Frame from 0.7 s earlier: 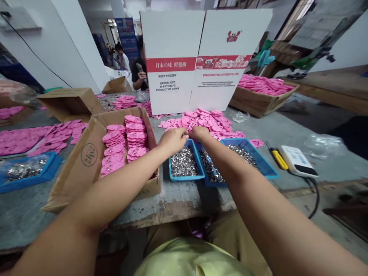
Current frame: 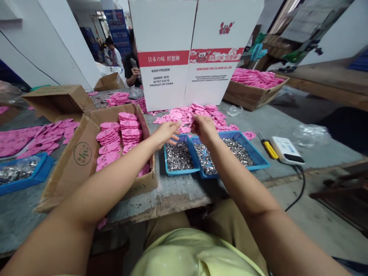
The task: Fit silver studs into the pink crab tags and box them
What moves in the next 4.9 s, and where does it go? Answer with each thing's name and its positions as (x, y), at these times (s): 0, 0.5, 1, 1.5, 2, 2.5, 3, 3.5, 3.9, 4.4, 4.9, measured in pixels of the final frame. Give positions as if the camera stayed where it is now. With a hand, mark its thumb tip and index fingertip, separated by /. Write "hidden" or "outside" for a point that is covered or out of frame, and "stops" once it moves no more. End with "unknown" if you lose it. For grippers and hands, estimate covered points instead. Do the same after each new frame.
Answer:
pink crab tag: (186, 125) (164, 120) (169, 127) (171, 129) (178, 130) (179, 131) (179, 131) (188, 128) stops
small silver stud: hidden hidden hidden (179, 140) (187, 140) (185, 140) (189, 136) (202, 134) (198, 132) hidden hidden
left hand: (181, 122)/(179, 129) (165, 118)/(167, 117) (170, 125)/(175, 124) (179, 132)/(176, 128) (187, 139)/(182, 132) (188, 142)/(182, 130) (176, 122)/(186, 126) (196, 141)/(191, 118) (205, 144)/(193, 120) stops
right hand: (191, 117)/(191, 124) (181, 157)/(178, 159) (180, 154)/(176, 154) (180, 144)/(179, 143) (186, 140)/(190, 140) (184, 143)/(186, 143) (190, 136)/(197, 140) (202, 135)/(205, 139) (196, 129)/(202, 137) (193, 130)/(195, 138) (192, 131)/(197, 139)

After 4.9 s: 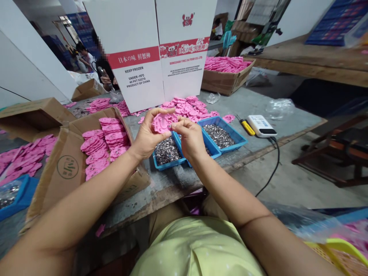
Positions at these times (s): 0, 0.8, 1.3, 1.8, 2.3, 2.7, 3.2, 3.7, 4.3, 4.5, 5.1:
pink crab tag: (165, 123) (159, 124) (160, 126) (159, 129) (159, 131) (162, 133) (162, 129) (164, 128) (159, 125) (158, 125) (169, 128)
small silver stud: hidden hidden hidden hidden hidden (188, 135) (175, 136) (173, 135) (169, 132) (169, 131) hidden
left hand: (179, 135)/(165, 114) (164, 132)/(160, 111) (165, 135)/(161, 118) (162, 133)/(160, 122) (162, 133)/(159, 125) (164, 135)/(163, 125) (176, 139)/(168, 131) (174, 139)/(167, 126) (171, 135)/(160, 125) (173, 135)/(162, 124) (177, 140)/(175, 125)
right hand: (170, 125)/(176, 131) (183, 123)/(187, 126) (191, 142)/(189, 141) (189, 147)/(188, 148) (192, 142)/(188, 142) (187, 137)/(190, 136) (172, 139)/(178, 134) (167, 138)/(176, 134) (164, 130)/(174, 135) (167, 129)/(173, 135) (173, 127)/(176, 131)

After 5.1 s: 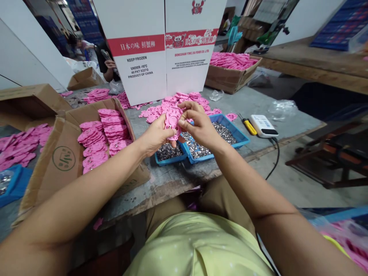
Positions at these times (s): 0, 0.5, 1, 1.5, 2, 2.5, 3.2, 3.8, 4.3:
pink crab tag: (173, 122) (173, 122) (173, 123) (174, 126) (173, 127) (171, 122) (169, 122) (164, 119) (162, 116)
small silver stud: hidden hidden hidden hidden hidden hidden (189, 119) (174, 125) (174, 123)
left hand: (182, 135)/(180, 119) (180, 135)/(178, 121) (180, 136)/(181, 120) (179, 135)/(181, 122) (180, 135)/(178, 120) (180, 128)/(174, 119) (179, 129)/(175, 120) (180, 127)/(170, 115) (177, 126)/(164, 114)
right hand: (177, 122)/(180, 126) (176, 125)/(179, 128) (176, 127)/(179, 128) (177, 123)/(182, 127) (214, 130)/(213, 129) (216, 132)/(218, 131) (188, 116)/(193, 119) (172, 126)/(177, 125) (171, 121)/(178, 126)

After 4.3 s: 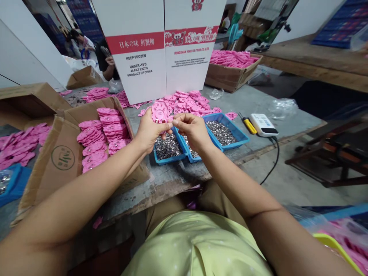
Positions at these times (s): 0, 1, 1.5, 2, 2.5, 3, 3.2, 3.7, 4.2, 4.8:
pink crab tag: (161, 115) (167, 118) (168, 118) (166, 119) (164, 118) (163, 118) (163, 118) (164, 119) (167, 122) (165, 122)
small silver stud: hidden hidden hidden hidden hidden hidden hidden hidden (193, 125) (175, 129)
left hand: (176, 125)/(163, 113) (168, 123)/(172, 107) (169, 124)/(174, 107) (176, 128)/(171, 114) (173, 127)/(169, 113) (173, 128)/(168, 113) (172, 127)/(168, 114) (172, 128)/(169, 114) (178, 131)/(172, 121) (178, 131)/(171, 121)

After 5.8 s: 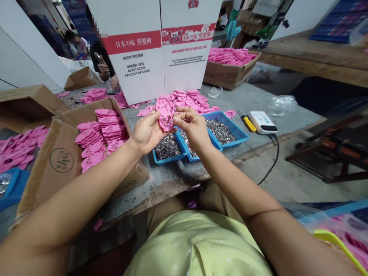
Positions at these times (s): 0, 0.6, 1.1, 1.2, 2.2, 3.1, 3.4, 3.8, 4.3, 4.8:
pink crab tag: (164, 114) (162, 113) (162, 113) (162, 113) (110, 90) (119, 149) (110, 128) stops
left hand: (164, 111)/(167, 111) (166, 120)/(167, 95) (166, 120)/(169, 98) (166, 120)/(169, 98) (123, 100)/(117, 86) (115, 146)/(122, 140) (110, 137)/(116, 132) (153, 107)/(158, 102) (170, 145)/(171, 145) (169, 140)/(169, 140)
right hand: (169, 117)/(175, 122) (170, 117)/(173, 124) (167, 117)/(174, 122) (166, 116)/(173, 121) (173, 151)/(175, 153) (173, 151)/(175, 153) (173, 150)/(176, 152) (174, 148)/(175, 150) (173, 113)/(171, 112) (171, 122)/(169, 121)

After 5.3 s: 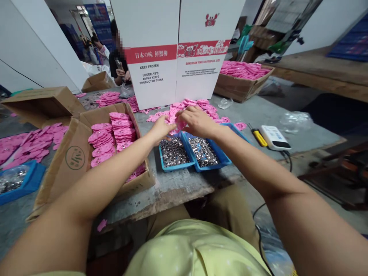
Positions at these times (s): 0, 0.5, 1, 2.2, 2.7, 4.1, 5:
pink crab tag: (174, 118) (158, 120) (165, 118) (165, 123) (165, 124) (175, 125) (175, 126)
left hand: (177, 126)/(172, 117) (165, 125)/(164, 118) (168, 122)/(171, 118) (170, 128)/(171, 124) (171, 128)/(171, 124) (183, 140)/(176, 129) (184, 138)/(175, 127)
right hand: (180, 127)/(176, 121) (177, 145)/(177, 145) (174, 144)/(173, 145) (175, 140)/(168, 138) (174, 142)/(169, 141) (173, 138)/(178, 137) (174, 137)/(179, 137)

